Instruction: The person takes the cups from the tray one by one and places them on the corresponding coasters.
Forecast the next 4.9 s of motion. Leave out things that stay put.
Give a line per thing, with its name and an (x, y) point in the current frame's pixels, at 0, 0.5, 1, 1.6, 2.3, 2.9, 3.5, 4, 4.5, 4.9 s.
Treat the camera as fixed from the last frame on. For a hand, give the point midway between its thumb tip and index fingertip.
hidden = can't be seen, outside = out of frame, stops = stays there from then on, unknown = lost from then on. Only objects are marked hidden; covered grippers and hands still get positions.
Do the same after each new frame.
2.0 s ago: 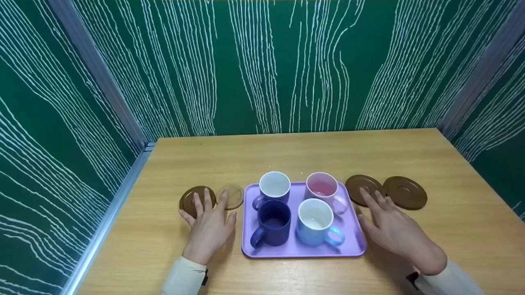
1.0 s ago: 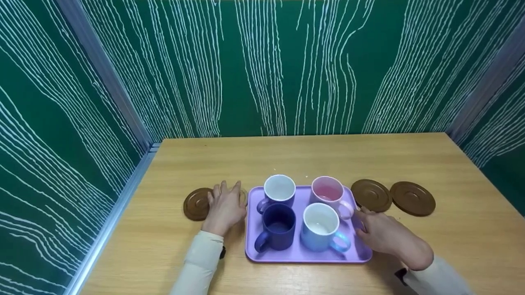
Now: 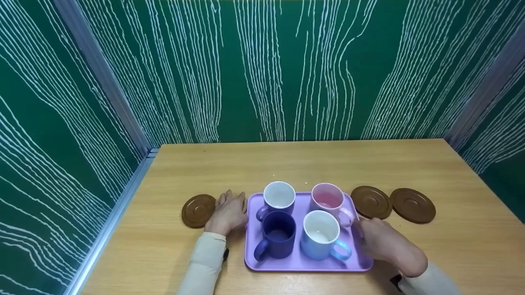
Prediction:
small light wooden coaster: hidden hidden (236, 199) (239, 193) (242, 185) (247, 181) (255, 178) (260, 176) stops
left hand: (256, 199) (255, 201) (255, 196) (257, 190) (260, 182) (265, 178) (270, 180) (274, 178) (276, 179) (270, 172)

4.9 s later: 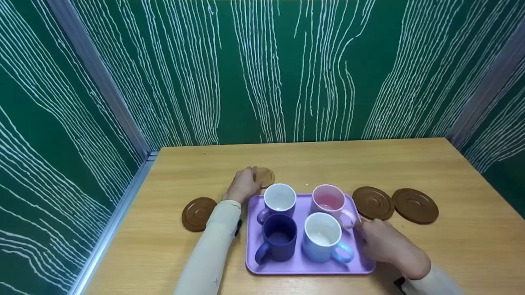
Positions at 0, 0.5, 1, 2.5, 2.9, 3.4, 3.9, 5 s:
left hand: (270, 174) (263, 174) (259, 190) (263, 225) stops
right hand: (370, 239) (371, 238) (367, 236) (370, 239) (368, 237) (368, 237) (383, 206) (372, 198)

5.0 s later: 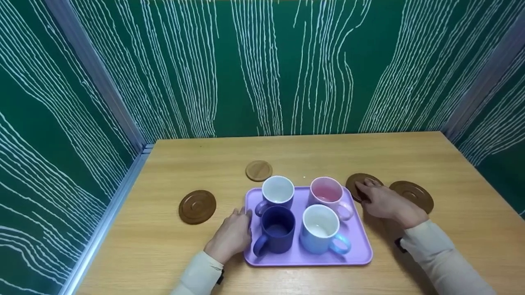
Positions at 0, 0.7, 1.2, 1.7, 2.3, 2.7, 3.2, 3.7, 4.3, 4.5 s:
dark brown round coaster: (365, 188) (355, 175) (344, 169) (334, 167) (330, 167) (327, 168) stops
right hand: (369, 190) (360, 176) (348, 168) (337, 168) unknown

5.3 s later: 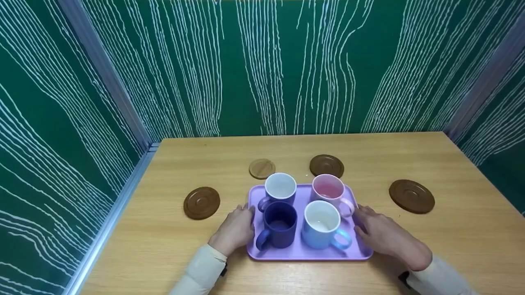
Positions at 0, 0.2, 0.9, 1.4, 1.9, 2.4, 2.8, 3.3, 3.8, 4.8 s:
dark brown round coaster: (202, 202) (202, 202) (202, 202) (202, 202) (202, 202) (202, 203) (202, 202) (202, 202) (206, 198) (214, 179)
left hand: (264, 213) (264, 213) (264, 213) (262, 207) (245, 191) (230, 191) (228, 194) (228, 194) (233, 190) (239, 173)

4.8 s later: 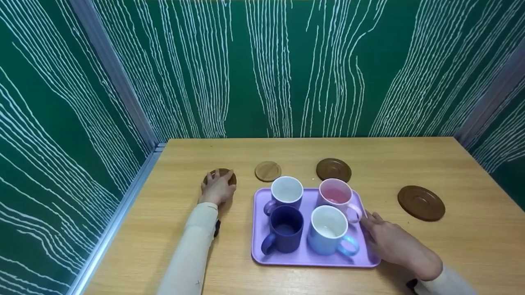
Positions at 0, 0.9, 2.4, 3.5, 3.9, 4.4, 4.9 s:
left hand: (245, 176) (246, 168) (251, 168) (272, 215) (272, 222) stops

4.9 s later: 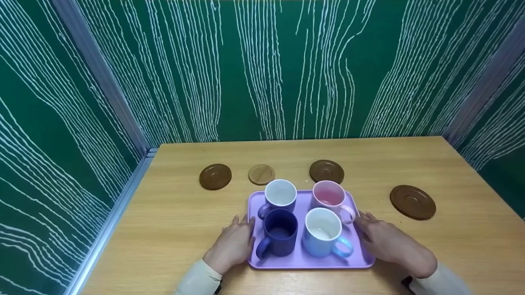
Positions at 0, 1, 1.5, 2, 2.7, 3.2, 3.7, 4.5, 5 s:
dark brown round coaster: (413, 202) (413, 202) (412, 202) (412, 201) (400, 190) (391, 182) (385, 175) stops
right hand: (364, 224) (404, 194) (408, 200) (411, 201) (400, 190) (391, 181) (386, 174) (385, 175) (387, 170)

